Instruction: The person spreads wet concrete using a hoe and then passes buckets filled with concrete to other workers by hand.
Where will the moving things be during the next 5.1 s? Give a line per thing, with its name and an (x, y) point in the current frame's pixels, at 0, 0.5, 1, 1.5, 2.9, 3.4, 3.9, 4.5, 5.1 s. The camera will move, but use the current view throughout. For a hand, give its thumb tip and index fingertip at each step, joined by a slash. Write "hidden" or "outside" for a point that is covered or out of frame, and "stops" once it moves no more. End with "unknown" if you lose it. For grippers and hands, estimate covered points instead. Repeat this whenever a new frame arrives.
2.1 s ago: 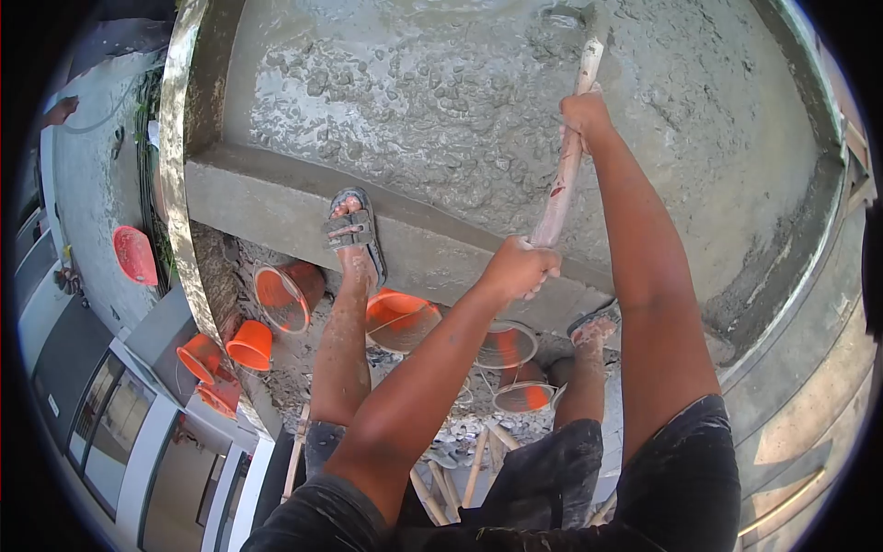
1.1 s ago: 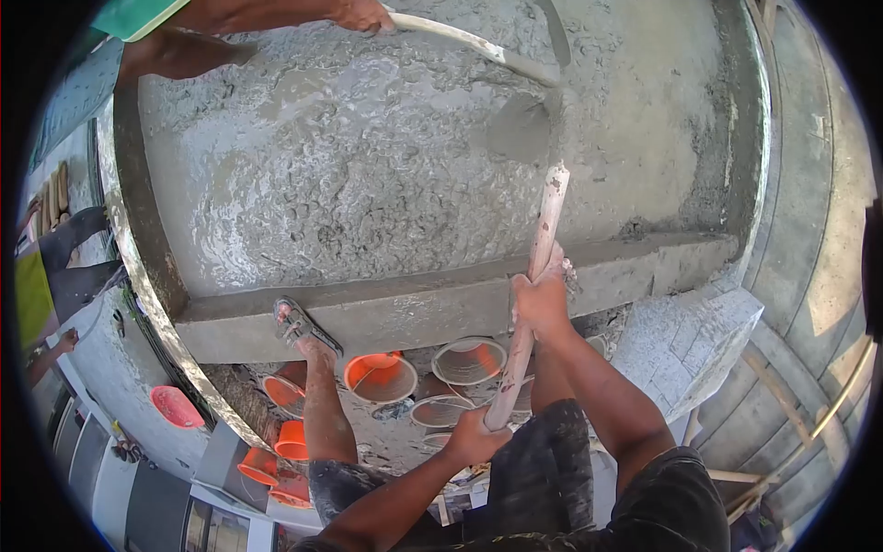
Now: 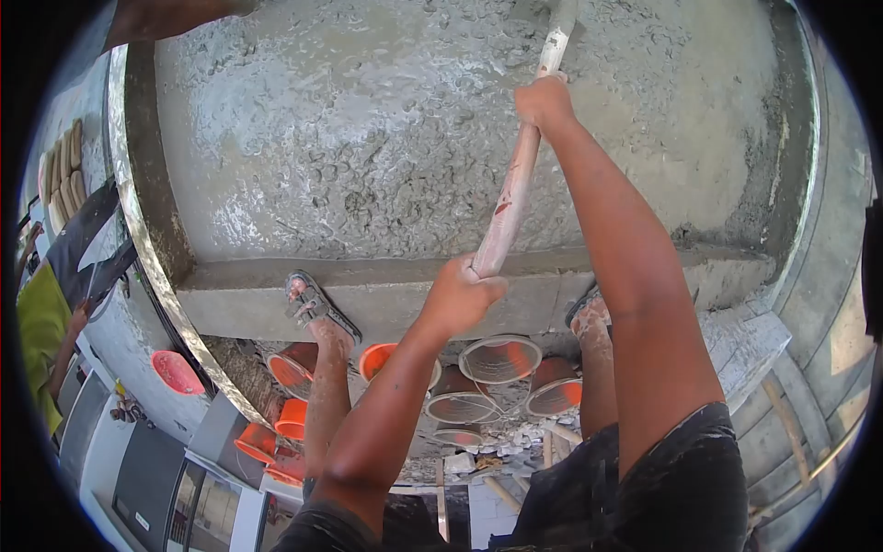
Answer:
wooden-handled hoe: (534, 121) (386, 327) (670, 419) (782, 421) (815, 449) (826, 401) (812, 407) (755, 460) (759, 496)
left hand: (498, 287)/(490, 284) (321, 485)/(312, 466) outside outside outside outside (639, 549)/(639, 544) outside/(574, 549) unknown
right hand: (523, 94)/(532, 97) (359, 339)/(388, 333) (695, 369)/(700, 371) (794, 415)/(794, 414) (815, 437)/(813, 439) (828, 392)/(827, 394) (818, 399)/(817, 399) (765, 447)/(765, 445) (768, 485)/(766, 486)

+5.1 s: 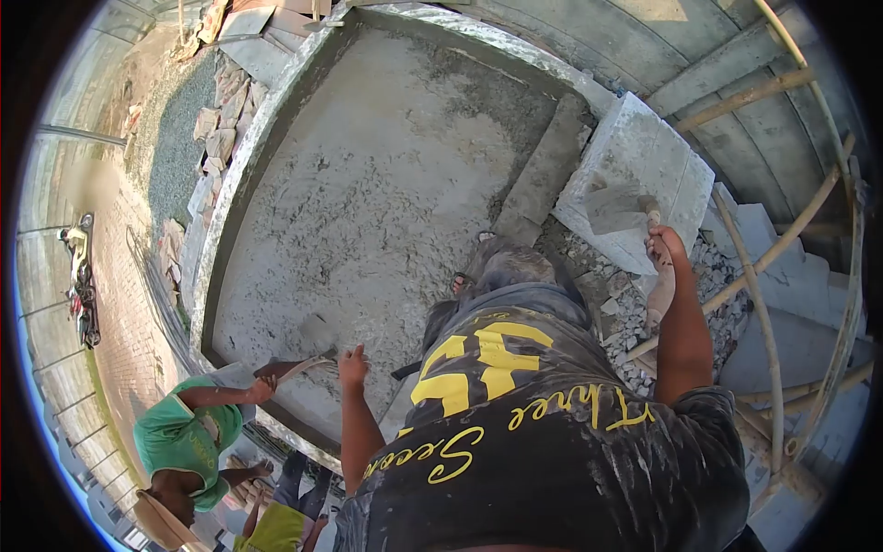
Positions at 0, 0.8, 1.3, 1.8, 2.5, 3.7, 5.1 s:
wooden-handled hoe: (657, 246) hidden hidden hidden hidden (517, 274) (499, 287)
left hand: (363, 346)/(362, 352) (540, 308)/(487, 257) (599, 281)/(539, 234) (607, 299)/(540, 275) (653, 293)/(593, 318) (678, 137)/(669, 190) (722, 213)/(747, 226)
right hand: (648, 230)/(649, 233) (677, 126)/(671, 134) (560, 91)/(559, 96) (499, 148)/(499, 148) (484, 200)/(478, 198) (520, 258)/(511, 260) (515, 270)/(507, 272)

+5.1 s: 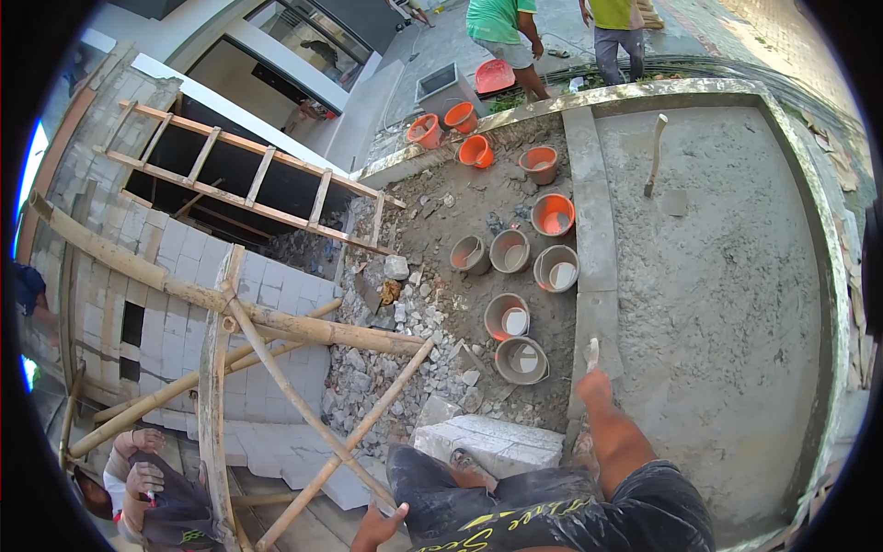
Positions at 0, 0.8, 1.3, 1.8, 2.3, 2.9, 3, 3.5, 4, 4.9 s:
wooden-handled hoe: (593, 359) (575, 356) (573, 358) (575, 361) (567, 369) (575, 393) (571, 391) (553, 401) (562, 401) (549, 402)
left hand: (409, 510)/(374, 505) (412, 502)/(384, 524) (408, 493)/(397, 512) (404, 496)/(386, 502) (406, 499)/(384, 517) (408, 492)/(384, 510) stops
right hand: (586, 381)/(592, 375) (579, 373)/(585, 369) (579, 371)/(587, 369) (575, 378)/(582, 372) (573, 387)/(575, 380) (579, 419)/(581, 417) (581, 428)/(585, 424) (561, 439)/(564, 431) (574, 442)/(575, 436) (561, 444)/(562, 438)

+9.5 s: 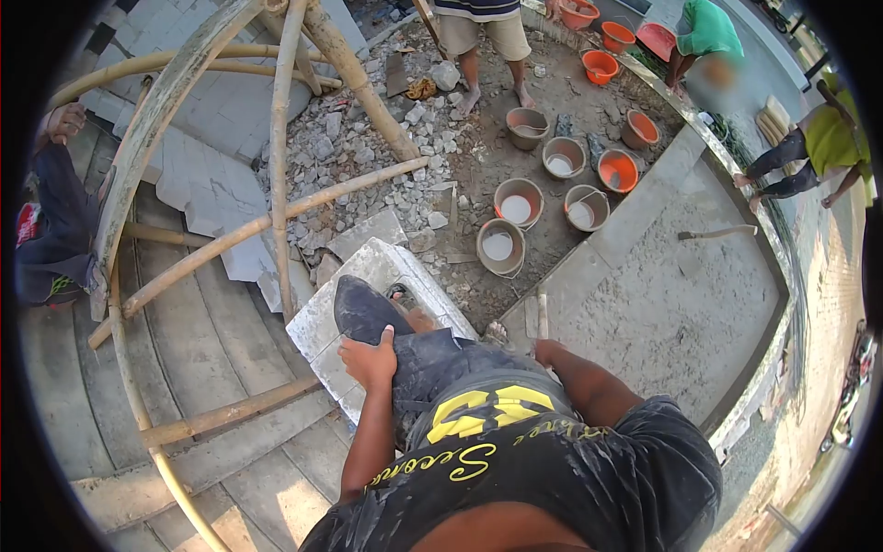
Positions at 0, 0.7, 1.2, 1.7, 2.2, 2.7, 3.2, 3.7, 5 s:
wooden-handled hoe: (542, 322) (545, 322) (551, 326) (562, 325) (552, 325) (554, 324) (555, 317) (548, 313) (549, 310)
left hand: (390, 333)/(342, 340) (391, 331)/(348, 340) (392, 335)/(347, 342) (395, 334)/(347, 339) (403, 330)/(355, 332) (405, 331)/(355, 331) (378, 358)/(373, 352) (382, 257)/(374, 249) (498, 25)/(496, 27)
right hand: (538, 363)/(541, 356) (543, 362)/(542, 353) (546, 359)/(549, 352) (566, 357)/(566, 347) (549, 361)/(548, 353) (552, 359)/(552, 354) (553, 347)/(551, 345) (548, 329)/(553, 323) (551, 97)/(561, 103)

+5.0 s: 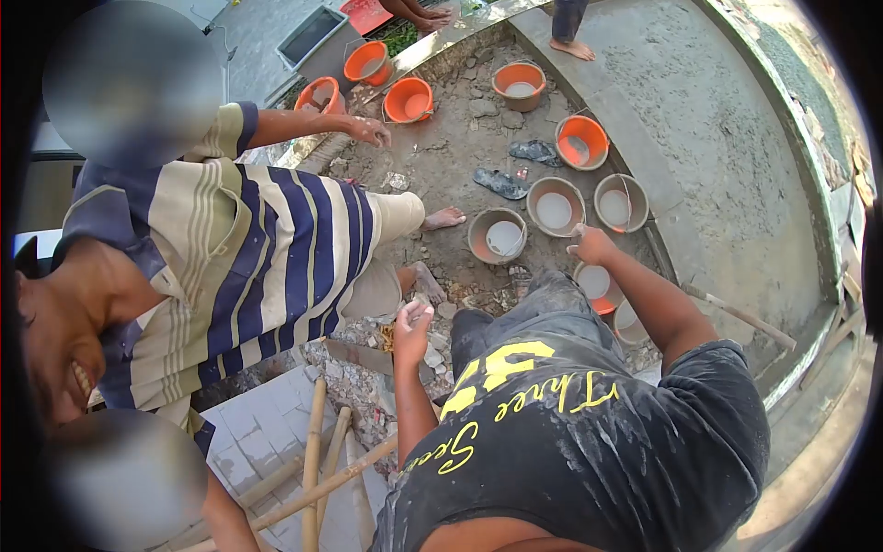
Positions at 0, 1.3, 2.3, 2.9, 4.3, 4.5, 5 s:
cement-coated orange bucket: (497, 236) (497, 236) (505, 226) (493, 213) (615, 103) stops
left hand: (428, 307)/(418, 300) (411, 145)/(403, 146) (438, 156)/(445, 137) (443, 151)/(448, 135) (438, 134)/(437, 122) (440, 136)/(439, 124) (443, 148)/(444, 134)
right hand: (572, 252)/(579, 236) (512, 232)/(526, 238) (508, 236)/(514, 249) (469, 202)/(471, 203) (598, 104)/(594, 111) (574, 147)/(567, 157) (551, 223)/(549, 230)

